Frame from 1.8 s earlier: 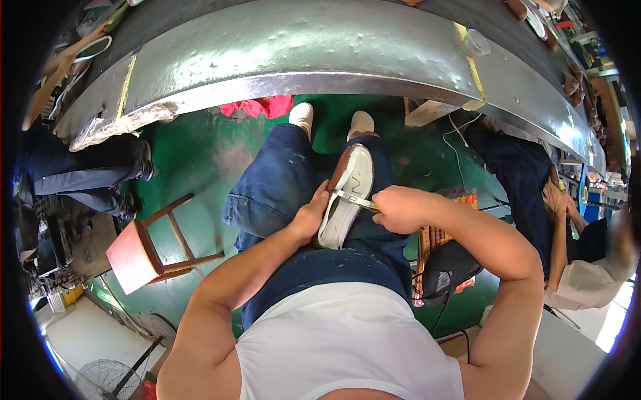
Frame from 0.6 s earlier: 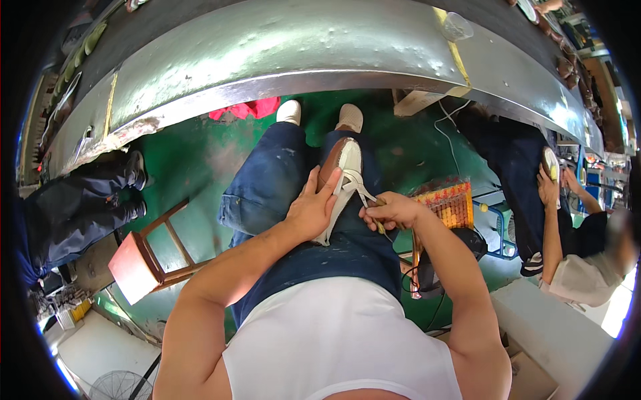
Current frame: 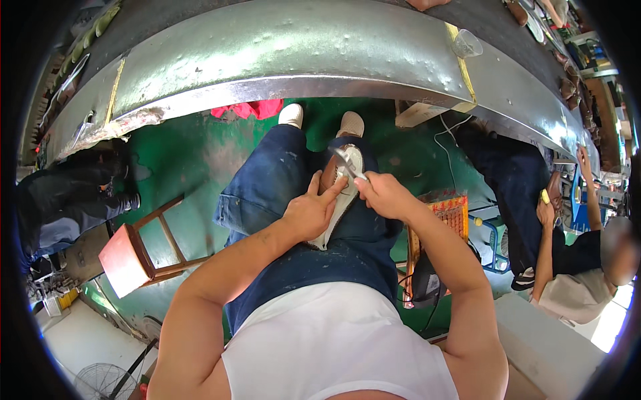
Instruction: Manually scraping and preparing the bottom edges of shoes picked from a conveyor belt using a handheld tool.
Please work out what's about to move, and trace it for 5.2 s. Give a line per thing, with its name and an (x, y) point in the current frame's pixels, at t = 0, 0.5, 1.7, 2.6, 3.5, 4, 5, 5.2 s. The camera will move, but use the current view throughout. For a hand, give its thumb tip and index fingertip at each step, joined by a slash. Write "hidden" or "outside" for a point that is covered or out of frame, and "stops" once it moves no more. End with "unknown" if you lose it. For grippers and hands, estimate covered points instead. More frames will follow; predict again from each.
metal lasting pliers: (352, 168) (349, 199) (503, 69) (494, 68) (496, 76) (498, 75) (485, 61) (482, 57)
brown leather shoe on a last: (339, 194) (338, 192) (319, 5) outside stops
left hand: (332, 203)/(343, 176) (336, 203)/(310, 173) (277, 62)/(259, 33) outside outside outside outside outside
right hand: (356, 180)/(366, 192) (354, 208)/(365, 209) (500, 80)/(503, 84) (495, 78)/(507, 82) (496, 84)/(508, 87) (498, 84)/(510, 86) (487, 73)/(500, 77) (483, 70)/(496, 74)

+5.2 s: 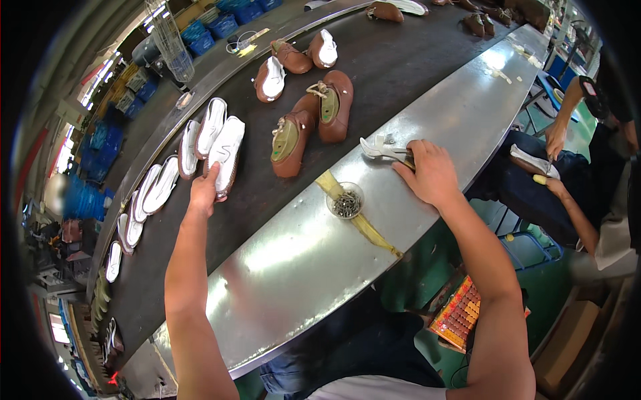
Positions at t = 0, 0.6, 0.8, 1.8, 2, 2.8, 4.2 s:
metal lasting pliers: (387, 152) (390, 144) (397, 147) (365, 359) (357, 372) (358, 341) (331, 361)
brown shoe with white insole marked 5: (224, 157) (218, 339) (215, 332) (333, 385) (335, 390) (350, 371) (342, 392)
left hand: (218, 162)/(222, 175) (233, 368)/(213, 354) (231, 345)/(214, 344) (321, 363)/(304, 340) (318, 369)/(309, 347) (327, 345)/(322, 332) (363, 385)/(325, 380)
right hand: (399, 166)/(412, 152) (399, 156)/(412, 141) (406, 160)/(420, 144) (381, 377)/(380, 366) (368, 389)/(367, 382) (370, 355)/(374, 350) (337, 378)/(335, 364)

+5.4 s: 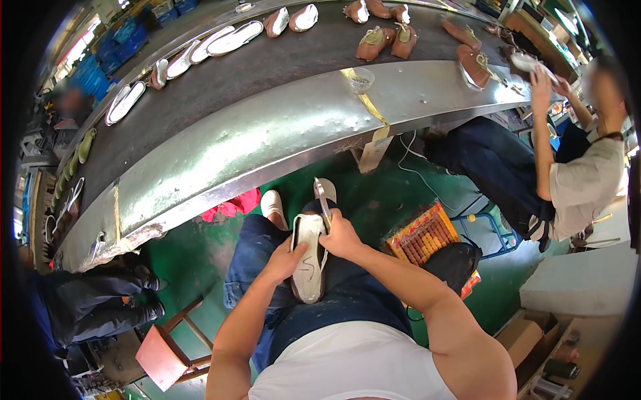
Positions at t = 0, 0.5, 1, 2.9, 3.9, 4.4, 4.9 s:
metal lasting pliers: (322, 203) (330, 194) (342, 221) (322, 234) (321, 262) (321, 262) (321, 242)
left hand: (303, 242)/(302, 235) (304, 244)/(298, 239) (309, 272)/(303, 242) (312, 254)/(296, 242) (292, 250)/(311, 243) (289, 249)/(297, 243) (298, 252)/(294, 240)
right hand: (323, 233)/(330, 215) (327, 217)/(335, 208) (349, 236)/(352, 233) (353, 231)/(342, 222) (346, 269)/(347, 262) (345, 266)/(341, 257) (342, 250)/(337, 236)

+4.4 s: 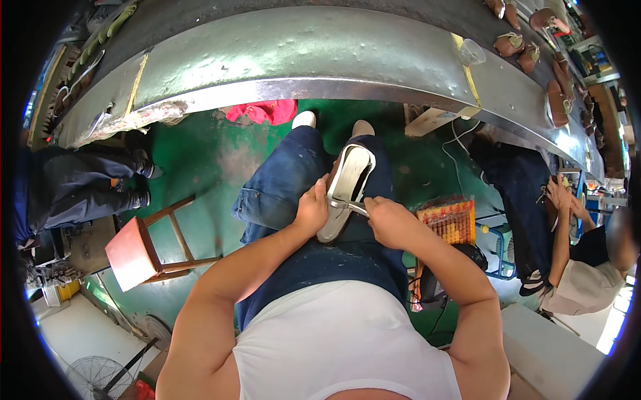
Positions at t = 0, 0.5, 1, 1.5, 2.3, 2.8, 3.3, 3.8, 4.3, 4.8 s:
metal lasting pliers: (350, 206) (357, 185) (375, 168) (378, 143) (356, 149) (342, 200) (378, 187) (388, 204) (360, 205) (385, 206)
brown shoe with white insole marked 5: (346, 193) (345, 194) (344, 192) (343, 193) (341, 196) (339, 197) (337, 183) (337, 199) stops
left hand: (319, 179)/(327, 176) (330, 186)/(328, 172) (337, 196)/(342, 169) (338, 200)/(319, 166) (325, 213)/(316, 196) (331, 221)/(323, 192) (323, 222)/(310, 179) (351, 142)/(353, 157) (325, 177)/(335, 176) (348, 187)/(342, 172)
right hand: (373, 221)/(373, 210) (376, 203)/(377, 187) (374, 190)/(385, 194) (376, 162)/(385, 166) (359, 171)/(370, 154) (348, 213)/(359, 215) (374, 213)/(381, 208) (393, 226)/(394, 215) (378, 228)/(377, 211) (391, 229)/(389, 230)

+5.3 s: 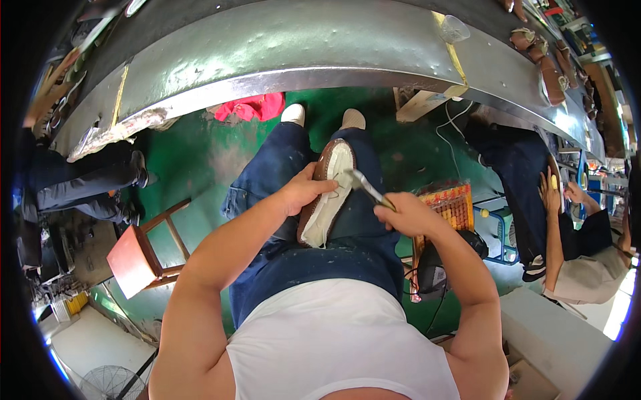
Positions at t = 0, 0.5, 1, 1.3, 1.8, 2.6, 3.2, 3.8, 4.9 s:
metal lasting pliers: (369, 190) (353, 225) (344, 170) (338, 191) (341, 190) (492, 67) (489, 60) (490, 67) (433, 60)
brown shoe with white insole marked 5: (327, 193) (334, 193) (332, 189) (330, 191) (342, 175) (306, 9) outside outside outside
brown shoe with white marked insole: hidden outside outside outside outside outside outside outside (193, 12)
brown shoe with white marked insole: hidden hidden outside outside outside outside outside outside (225, 38)
left hand: (339, 183)/(330, 167) (336, 199)/(321, 167) (324, 208)/(307, 172) (313, 229)/(297, 181) (338, 219)/(301, 168) (287, 73)/(261, 41) (368, 5)/outside outside (258, 9)/outside
right hand: (375, 212)/(384, 216) (365, 238)/(375, 236) (350, 187)/(361, 190) (348, 208)/(357, 206) (352, 204)/(360, 207) (492, 81)/(495, 85) (491, 71)/(502, 71) (491, 79)/(504, 77) (433, 82)/(435, 79)

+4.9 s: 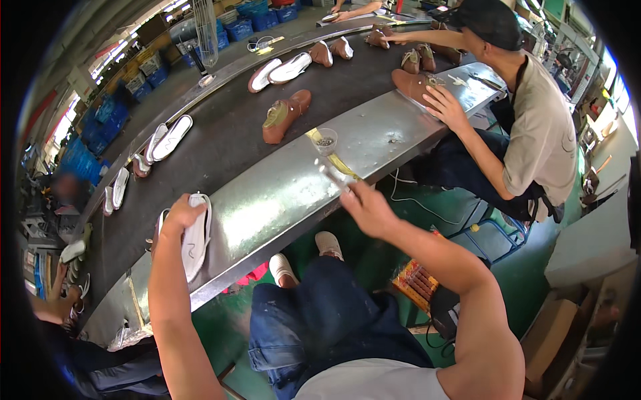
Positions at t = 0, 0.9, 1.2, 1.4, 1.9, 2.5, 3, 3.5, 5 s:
metal lasting pliers: (335, 177) (332, 299) (326, 294) (317, 286) (314, 292) (335, 284) (314, 270) (336, 291) (354, 291)
brown shoe with white marked insole: (162, 228) (296, 317) (298, 317) (296, 315) (299, 316) (287, 326) (294, 299) (320, 318) (322, 307)
brown shoe with white marked insole: (195, 238) (172, 246) stops
left hand: (204, 206)/(187, 195) (292, 291)/(289, 273) (299, 292)/(291, 273) (291, 290)/(289, 272) (288, 282)/(287, 271) (330, 333)/(283, 306) (311, 309)/(287, 286) (314, 327)/(317, 312) (336, 313)/(327, 294)
right hand: (343, 196)/(347, 188) (346, 316)/(348, 312) (332, 308)/(336, 312) (330, 297)/(334, 292) (341, 298)/(340, 289) (343, 315)/(337, 303) (315, 302)/(319, 288) (341, 317)/(338, 305) (372, 296)/(372, 288)

